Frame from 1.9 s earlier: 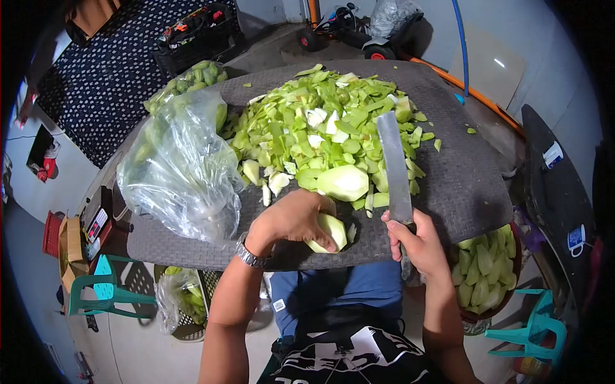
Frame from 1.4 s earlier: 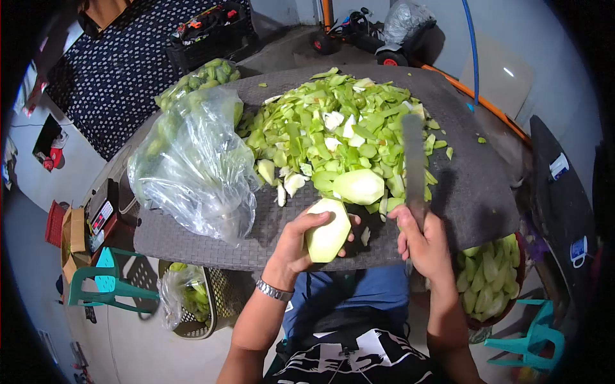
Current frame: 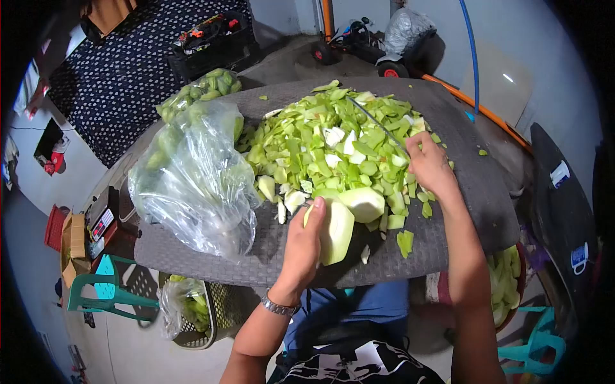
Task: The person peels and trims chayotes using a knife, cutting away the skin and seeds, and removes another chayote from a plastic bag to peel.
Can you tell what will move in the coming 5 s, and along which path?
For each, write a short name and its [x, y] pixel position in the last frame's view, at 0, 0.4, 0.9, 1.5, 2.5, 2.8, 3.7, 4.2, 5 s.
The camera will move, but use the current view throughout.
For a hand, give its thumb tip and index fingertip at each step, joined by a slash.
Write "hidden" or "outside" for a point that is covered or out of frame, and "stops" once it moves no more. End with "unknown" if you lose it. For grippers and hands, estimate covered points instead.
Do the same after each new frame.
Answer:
large kitchen knife: [392, 137] [397, 149] [368, 169] [354, 210] [349, 215] [348, 213] [342, 205] [372, 208] [362, 216]
peeled chayote half: [332, 230] [315, 190] [317, 147] [320, 159] [316, 164] [317, 164] [317, 168] [322, 163] [332, 168]
left hand: [319, 199]/[332, 204] [297, 173]/[322, 170] [294, 122]/[325, 122] [289, 136]/[324, 137] [284, 144]/[316, 145] [284, 147]/[317, 147] [289, 149]/[316, 149] [299, 137]/[329, 141] [313, 138]/[347, 145]
right hand: [405, 140]/[411, 145] [390, 129]/[389, 144] [371, 185]/[372, 156] [368, 231]/[366, 194] [353, 233]/[370, 233] [352, 230]/[365, 227] [350, 218]/[352, 228] [375, 222]/[376, 196] [361, 228]/[364, 195]

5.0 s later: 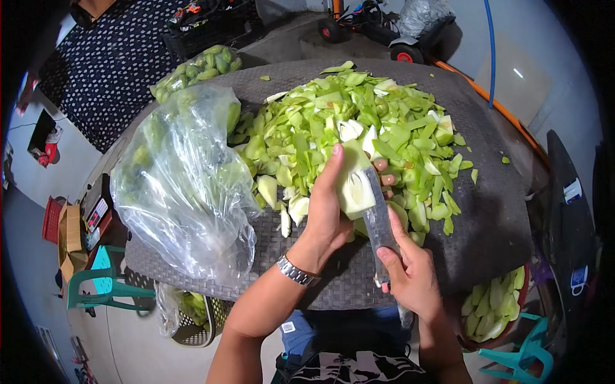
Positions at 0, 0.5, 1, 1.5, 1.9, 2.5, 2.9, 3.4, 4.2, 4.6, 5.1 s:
large kitchen knife: [382, 240] [395, 229] [411, 188] [374, 240] [359, 228] [352, 221] [360, 223] [386, 227] [385, 230] [380, 246] [380, 247]
peeled chayote half: [353, 182] [353, 184] [332, 173] [324, 173] [329, 176] [331, 179] [331, 179] [343, 177] [352, 185] stops
left hand: [330, 143]/[372, 152] [334, 136]/[370, 151] [306, 139]/[337, 148] [288, 144]/[327, 148] [288, 154]/[325, 150] [289, 161]/[324, 147] [292, 154]/[322, 150] [316, 141]/[354, 145] [330, 144]/[367, 157] [330, 153]/[363, 167] [329, 149]/[359, 164]
right hand: [381, 255]/[387, 215] [398, 243]/[395, 201] [424, 214]/[419, 179] [390, 267]/[367, 231] [386, 267]/[366, 229] [383, 257]/[363, 220] [371, 257]/[369, 216] [390, 255]/[398, 210] [388, 259]/[399, 215] [379, 264]/[386, 225] [378, 264]/[385, 223]

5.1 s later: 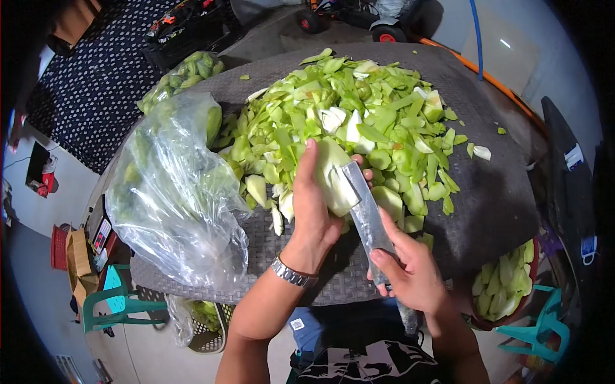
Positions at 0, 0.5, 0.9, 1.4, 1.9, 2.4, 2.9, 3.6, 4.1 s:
large kitchen knife: [374, 236] [378, 232] [425, 220] [435, 204] [444, 139] [429, 140] [408, 156] [428, 148] [437, 142]
peeled chayote half: [335, 178] [336, 176] [339, 171] [346, 176] [344, 178] [342, 175] [536, 263] [448, 314] hidden
left hand: [307, 141]/[342, 151] [306, 135]/[341, 144] [329, 177]/[350, 149] [348, 162]/[359, 155] [334, 149]/[354, 160] [339, 159]/[350, 147] [531, 267]/[532, 246] [454, 316]/[459, 302] [494, 293]/[494, 277]
right hand: [373, 255]/[377, 211] [388, 243]/[370, 213] [428, 208]/[407, 184] [437, 198]/[424, 169] [440, 114]/[430, 107] [423, 124]/[412, 115] [400, 140]/[390, 132] [424, 124]/[416, 124] [436, 117]/[423, 117]

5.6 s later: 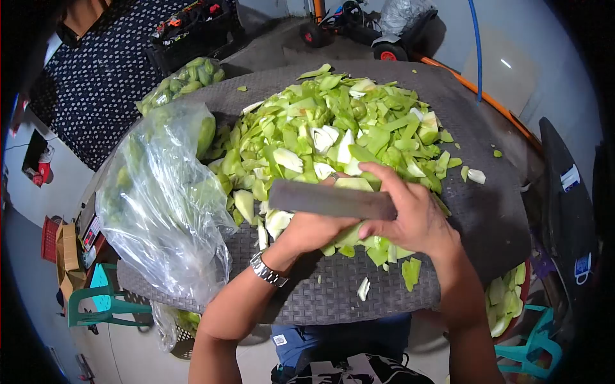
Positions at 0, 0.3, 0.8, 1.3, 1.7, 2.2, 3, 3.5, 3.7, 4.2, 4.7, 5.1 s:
large kitchen knife: [356, 204] [349, 211] [376, 165] [395, 157] [375, 166] [350, 197] [320, 220] [321, 218] [318, 218] [323, 216] [338, 207] [366, 180]
peeled chayote half: [352, 204] [352, 202] [362, 226] [323, 179] [318, 182] [294, 181] [263, 174] [268, 181] [269, 182] [274, 174] [276, 167] [264, 165]
left hand: [360, 219]/[361, 196] [356, 221]/[355, 186] [381, 226]/[370, 215] [309, 162]/[332, 155] [286, 151]/[329, 157] [256, 152]/[299, 157] [219, 156]/[262, 150] [220, 168]/[267, 157] [220, 169]/[271, 159] [243, 167]/[275, 146] [277, 156]/[272, 142] [227, 144]/[265, 135]
right hand: [356, 236]/[368, 168] [348, 234]/[361, 176] [392, 169]/[398, 169] [402, 155]/[388, 168] [383, 173]/[387, 168] [350, 221]/[365, 214] [332, 237]/[343, 233] [332, 236]/[347, 227] [332, 238]/[347, 228] [337, 229]/[347, 241] [352, 228]/[361, 228] [370, 214]/[370, 176]

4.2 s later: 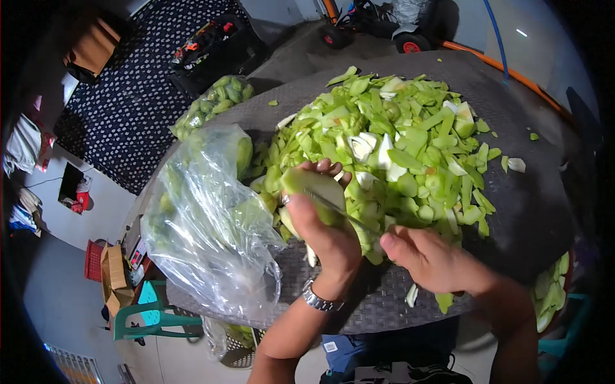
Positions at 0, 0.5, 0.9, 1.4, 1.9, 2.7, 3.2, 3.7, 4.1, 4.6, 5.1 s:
large kitchen knife: [367, 228] [382, 220] [406, 192] [380, 219] [375, 223] [374, 229] [380, 239] [346, 237] [356, 223] [426, 186] [438, 188]
peeled chayote half: [314, 194] [316, 185] [304, 182] [314, 185] [324, 190] [342, 194] [323, 192] [304, 191] [322, 199] [349, 188] [364, 206]
left hand: [282, 191]/[312, 164] [315, 176]/[310, 159] [265, 167]/[301, 152] [275, 164]/[319, 152] [287, 166]/[335, 156] [311, 177]/[347, 165] [288, 175]/[319, 164] [262, 178]/[299, 164] [285, 182]/[318, 168] [357, 206]/[355, 166] [367, 186]/[377, 187]
right hand: [382, 242]/[393, 251] [397, 238]/[406, 236] [414, 223]/[410, 184] [398, 242]/[385, 191] [393, 244]/[379, 193] [380, 248]/[380, 197] [388, 251]/[376, 213] [373, 266]/[362, 230] [382, 246]/[376, 217] [430, 183]/[425, 206] [436, 171]/[429, 197]

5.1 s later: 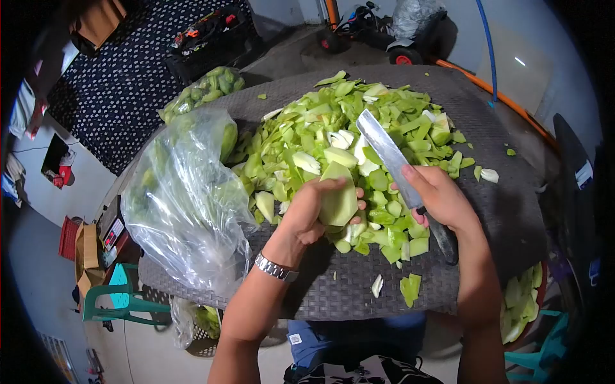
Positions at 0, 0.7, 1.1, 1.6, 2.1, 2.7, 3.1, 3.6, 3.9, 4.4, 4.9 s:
large kitchen knife: [405, 179] [408, 188] [419, 185] [405, 184] [392, 178] [392, 186] [362, 218] stops
peeled chayote half: [336, 195] [440, 337] hidden hidden hidden hidden hidden hidden hidden hidden hidden
large clear plastic bag of chayotes: [187, 202] [187, 202] [187, 202] [187, 202] [187, 202] [187, 202] [187, 202] [157, 214] [169, 199] [156, 200] [153, 198]
whole green chayote: hidden hidden hidden hidden hidden hidden hidden [186, 221] [186, 221] [188, 209] [160, 215]
left hand: [340, 176]/[350, 179] [451, 340]/[456, 329] [477, 316]/[476, 309] [398, 333]/[397, 320] [204, 318]/[207, 319] [221, 275]/[168, 242] [224, 287]/[192, 244] [79, 268]/[79, 265] [143, 192]/[145, 185] [194, 216]/[191, 207] [161, 221]/[152, 209]
right hand: [405, 166]/[399, 191] [391, 181]/[394, 196] [394, 177]/[396, 194] [390, 180]/[390, 189] [395, 164]/[390, 175] [397, 193]/[402, 175] [287, 227]/[269, 195] [165, 157]/[174, 152] [183, 185]/[173, 185] [180, 185]/[178, 189] [177, 239]/[161, 228]

